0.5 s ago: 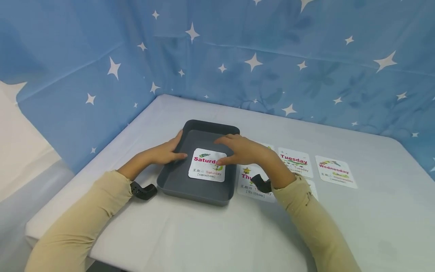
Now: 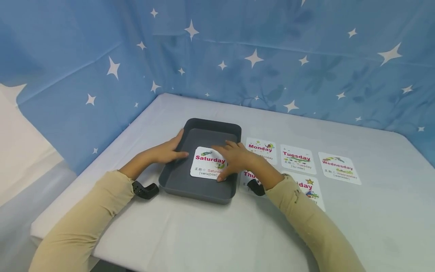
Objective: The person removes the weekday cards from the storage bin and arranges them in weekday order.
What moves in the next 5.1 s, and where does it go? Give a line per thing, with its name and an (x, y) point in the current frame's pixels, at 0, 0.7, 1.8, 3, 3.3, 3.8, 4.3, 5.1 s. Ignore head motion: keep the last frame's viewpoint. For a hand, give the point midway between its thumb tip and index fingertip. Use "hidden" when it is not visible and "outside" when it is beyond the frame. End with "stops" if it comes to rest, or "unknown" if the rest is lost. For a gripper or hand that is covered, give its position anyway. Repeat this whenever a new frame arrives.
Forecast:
Saturday card: (209, 164) (209, 163) (210, 164) (211, 163) (211, 162) (211, 162) (212, 159) (245, 149)
right hand: (216, 163) (219, 163) (220, 163) (218, 162) (218, 161) (219, 163) (218, 162) (255, 163)

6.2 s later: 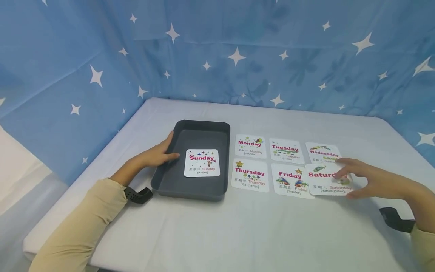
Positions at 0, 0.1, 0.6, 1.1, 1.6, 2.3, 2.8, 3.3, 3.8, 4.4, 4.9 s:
Saturday card: (329, 180) (336, 184) stops
Sunday card: (202, 163) (202, 163) (202, 163) (202, 163) (202, 163) (202, 163) (202, 163) (201, 160) (193, 158) (249, 160) (299, 229)
right hand: (346, 190) (350, 192) (347, 195) (349, 193) (344, 195) (323, 173) (224, 150) (206, 157) (201, 153) (258, 157) (308, 224)

